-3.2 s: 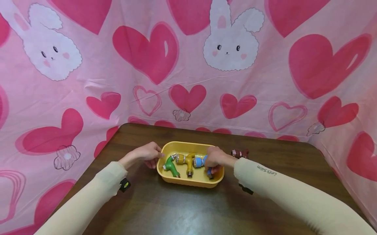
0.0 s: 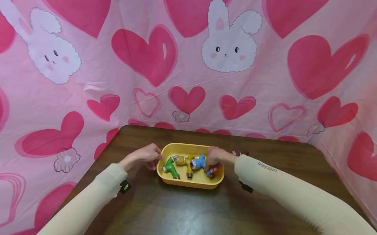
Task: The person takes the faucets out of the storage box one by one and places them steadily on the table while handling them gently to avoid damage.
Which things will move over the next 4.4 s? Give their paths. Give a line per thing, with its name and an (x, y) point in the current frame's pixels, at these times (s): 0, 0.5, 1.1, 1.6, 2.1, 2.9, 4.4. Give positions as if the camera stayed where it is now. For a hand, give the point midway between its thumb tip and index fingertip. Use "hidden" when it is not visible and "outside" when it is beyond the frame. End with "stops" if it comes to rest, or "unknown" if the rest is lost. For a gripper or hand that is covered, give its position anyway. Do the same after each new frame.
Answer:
blue faucet: (203, 163) (204, 163) (204, 161) (205, 161) (207, 160) (209, 160) (218, 160)
right hand: (207, 170) (208, 170) (208, 169) (210, 168) (212, 167) (215, 168) (224, 169)

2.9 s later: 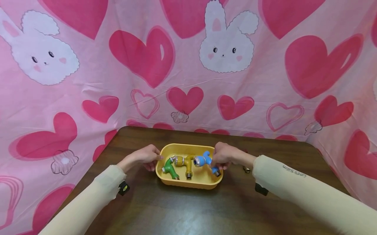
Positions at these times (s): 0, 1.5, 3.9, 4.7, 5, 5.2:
blue faucet: (207, 161) (216, 160) (235, 160) (240, 161) (242, 163) (243, 164)
right hand: (213, 168) (223, 168) (241, 170) (246, 172) (248, 174) (249, 174)

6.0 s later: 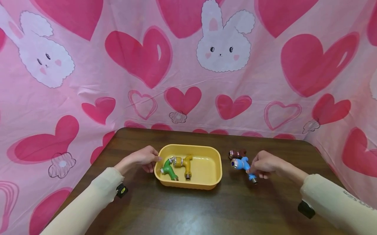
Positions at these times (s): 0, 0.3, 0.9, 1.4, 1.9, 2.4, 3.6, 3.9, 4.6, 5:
blue faucet: (245, 166) (247, 167) (249, 165) (252, 164) (255, 163) (259, 163) (266, 161) (267, 161) stops
right hand: (252, 176) (254, 176) (256, 176) (259, 174) (262, 172) (265, 171) (272, 170) (273, 169) stops

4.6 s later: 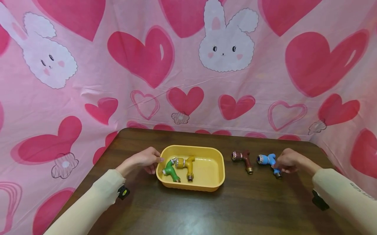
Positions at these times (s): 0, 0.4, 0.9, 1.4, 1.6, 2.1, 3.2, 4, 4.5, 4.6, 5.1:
right hand: (278, 170) (279, 169) (279, 169) (279, 169) (279, 169) (279, 170) (277, 167) (274, 167) (267, 168) (266, 168) (262, 167)

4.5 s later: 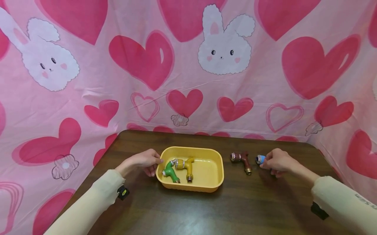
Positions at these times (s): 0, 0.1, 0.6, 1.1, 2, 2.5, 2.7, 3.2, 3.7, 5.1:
right hand: (265, 169) (265, 169) (260, 167) (252, 169) (242, 168) (234, 166) (232, 165) (223, 163) (219, 164) (208, 165)

